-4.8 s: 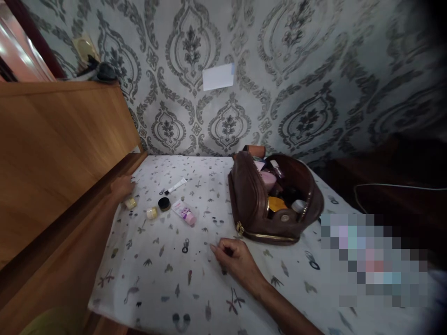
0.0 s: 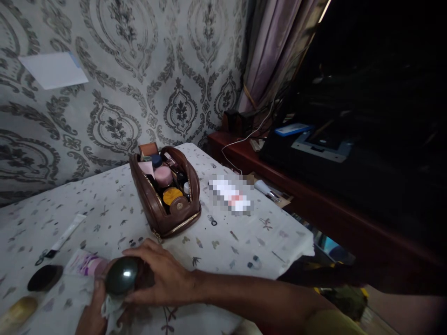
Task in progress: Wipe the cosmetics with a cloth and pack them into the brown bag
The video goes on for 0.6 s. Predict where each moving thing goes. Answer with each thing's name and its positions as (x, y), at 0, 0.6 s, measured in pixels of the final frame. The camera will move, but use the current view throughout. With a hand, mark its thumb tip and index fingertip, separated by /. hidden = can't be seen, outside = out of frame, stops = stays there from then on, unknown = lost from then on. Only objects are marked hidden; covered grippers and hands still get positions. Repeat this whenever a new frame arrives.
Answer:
white cloth: (112, 307) (87, 301)
left hand: (122, 276)/(123, 271) (95, 278)/(112, 260)
right hand: (116, 315)/(118, 259) (121, 302)/(125, 271)

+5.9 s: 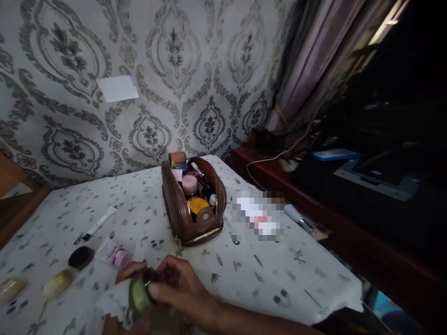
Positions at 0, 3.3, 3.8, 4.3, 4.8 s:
white cloth: (114, 301) (131, 276) (129, 277) (127, 278) (124, 279)
dark green round jar: (142, 291) (193, 192) stops
brown jar with black lid: (81, 258) (81, 258) (99, 257) (117, 256) (136, 256)
left hand: (152, 301)/(142, 275) (143, 274)/(148, 266) (90, 264)/(103, 243) (74, 265)/(84, 243) (121, 275)/(129, 242)
right hand: (147, 292)/(159, 281) (173, 264)/(188, 272) (134, 295)/(151, 305) (127, 285)/(148, 298) (147, 259)/(140, 260)

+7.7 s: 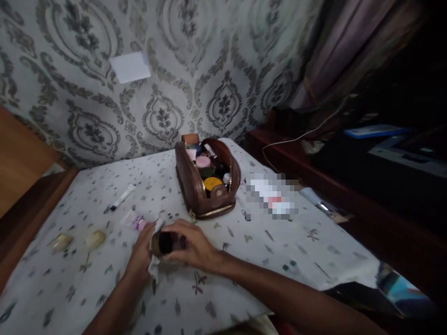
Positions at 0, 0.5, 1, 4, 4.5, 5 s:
brown jar with black lid: (162, 243) (171, 226) (172, 226) (168, 237) (168, 239) (177, 223)
right hand: (161, 264)/(160, 233) (165, 243)/(175, 221) (172, 233)/(178, 230) (161, 255)/(165, 227) (161, 258)/(164, 231) (174, 237)/(177, 215)

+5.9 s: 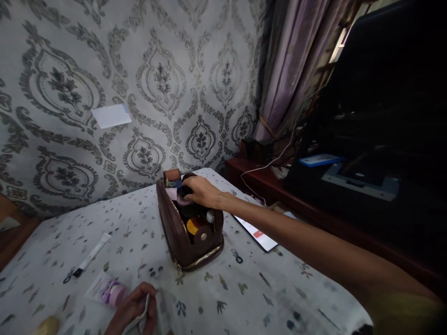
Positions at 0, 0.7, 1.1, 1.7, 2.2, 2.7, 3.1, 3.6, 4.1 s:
white cloth: (140, 318) (133, 333) outside (77, 310) (40, 329) (118, 329) (137, 319) outside outside
small pale yellow jar: (47, 327) (47, 327) (47, 327) (47, 327) (95, 309) (141, 292) (158, 286) (152, 294) (155, 289)
left hand: (146, 301)/(151, 297) (149, 299)/(154, 296) (151, 302)/(155, 301) (82, 291)/(96, 275) (40, 334)/(51, 307) (128, 320)/(132, 288) (148, 303)/(151, 280) (133, 282)/(144, 274) (146, 302)/(153, 281)
right hand: (186, 196)/(183, 190) (184, 194)/(182, 188) (164, 255)/(178, 262) (142, 324)/(144, 333) (142, 324)/(146, 334) (136, 330)/(131, 299) (150, 312)/(145, 291) (143, 324)/(141, 295) (147, 323)/(146, 291)

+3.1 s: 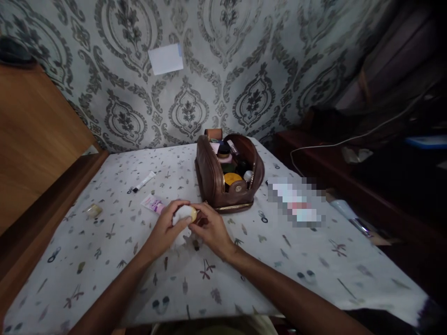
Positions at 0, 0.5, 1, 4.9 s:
white cloth: (182, 221) (174, 237) (184, 237) hidden
small pale yellow jar: (192, 214) (187, 218) (190, 215) (234, 162)
left hand: (190, 215)/(192, 204) (178, 202)/(184, 203) (188, 215)/(192, 207) unknown
right hand: (189, 223)/(186, 210) (184, 227)/(183, 211) (187, 227)/(187, 211) (232, 161)/(236, 156)

